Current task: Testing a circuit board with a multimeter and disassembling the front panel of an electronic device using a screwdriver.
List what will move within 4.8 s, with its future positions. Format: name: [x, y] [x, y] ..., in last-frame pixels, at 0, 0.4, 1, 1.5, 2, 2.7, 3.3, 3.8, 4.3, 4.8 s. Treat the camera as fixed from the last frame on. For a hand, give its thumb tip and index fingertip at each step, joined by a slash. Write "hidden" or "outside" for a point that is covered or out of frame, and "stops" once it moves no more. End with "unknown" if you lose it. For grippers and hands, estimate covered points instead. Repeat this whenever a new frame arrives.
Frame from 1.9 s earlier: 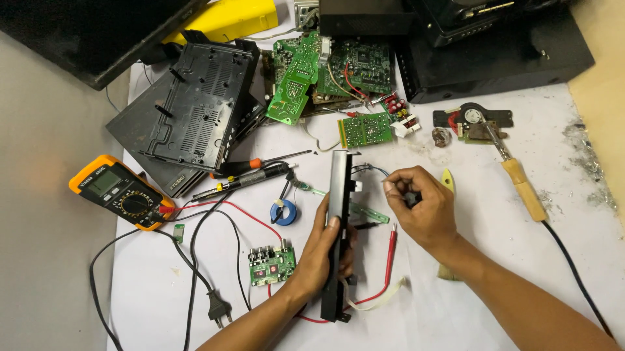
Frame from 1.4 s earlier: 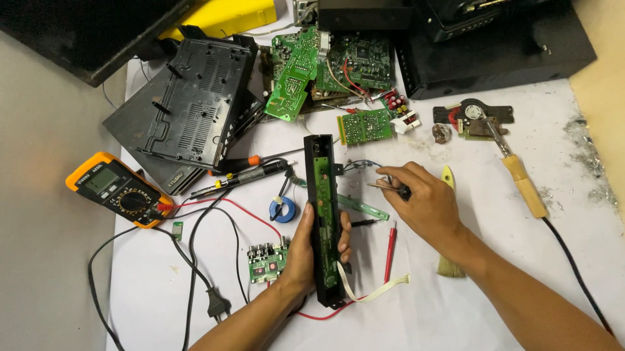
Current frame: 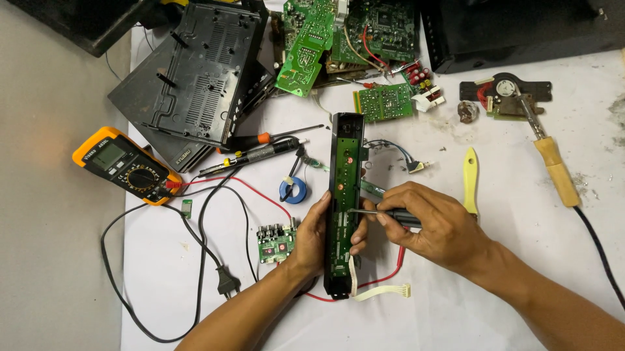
long black front panel with circuit board: [343, 206] [343, 205] [348, 210] [353, 215] [348, 212] stops
black-handled screwdriver: [393, 214] [393, 215] [396, 215] [401, 224] [394, 214] [394, 211] [391, 228] [390, 222] stops
left hand: [324, 190]/[371, 205] [331, 200]/[360, 190] [341, 198]/[355, 181] [349, 203]/[362, 184] [344, 200]/[357, 184] [345, 199]/[359, 192] [342, 199]/[355, 185] stops
right hand: [377, 214]/[382, 210] [374, 216]/[379, 210] [380, 212]/[385, 213] [389, 228]/[391, 221] [392, 225]/[391, 192] [391, 222]/[392, 204] [379, 234]/[381, 220] [381, 228]/[384, 220] [382, 226]/[384, 215] [378, 227]/[384, 208]

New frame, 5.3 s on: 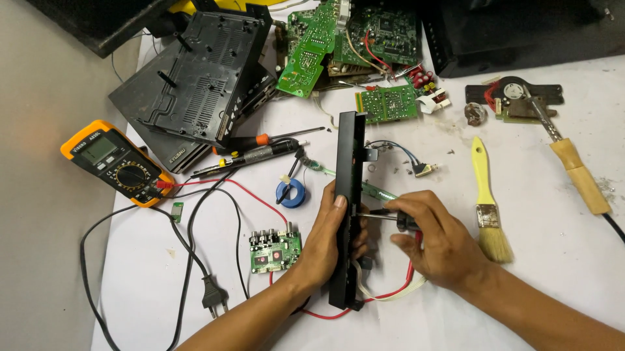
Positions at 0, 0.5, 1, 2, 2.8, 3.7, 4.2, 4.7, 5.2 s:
right hand: [395, 240]/[390, 203] [384, 223]/[387, 210] [387, 228]/[385, 222] [385, 226]/[385, 210] [386, 229]/[380, 213] [384, 225]/[382, 201] [385, 227]/[381, 211] [389, 224]/[391, 201] [391, 226]/[388, 212]

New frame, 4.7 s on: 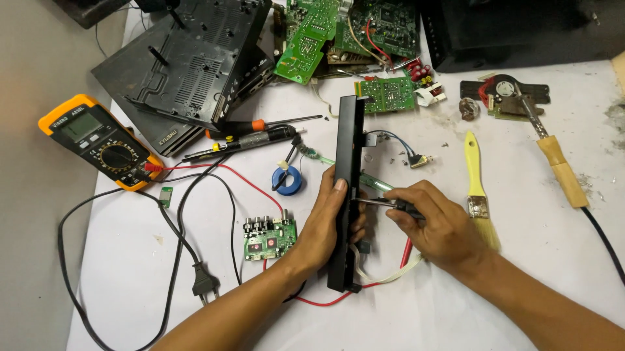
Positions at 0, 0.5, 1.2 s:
black-handled screwdriver: [395, 204] [397, 204] [409, 207]
right hand: [387, 212]/[389, 189] [387, 214]/[386, 200] [378, 201]/[380, 182]

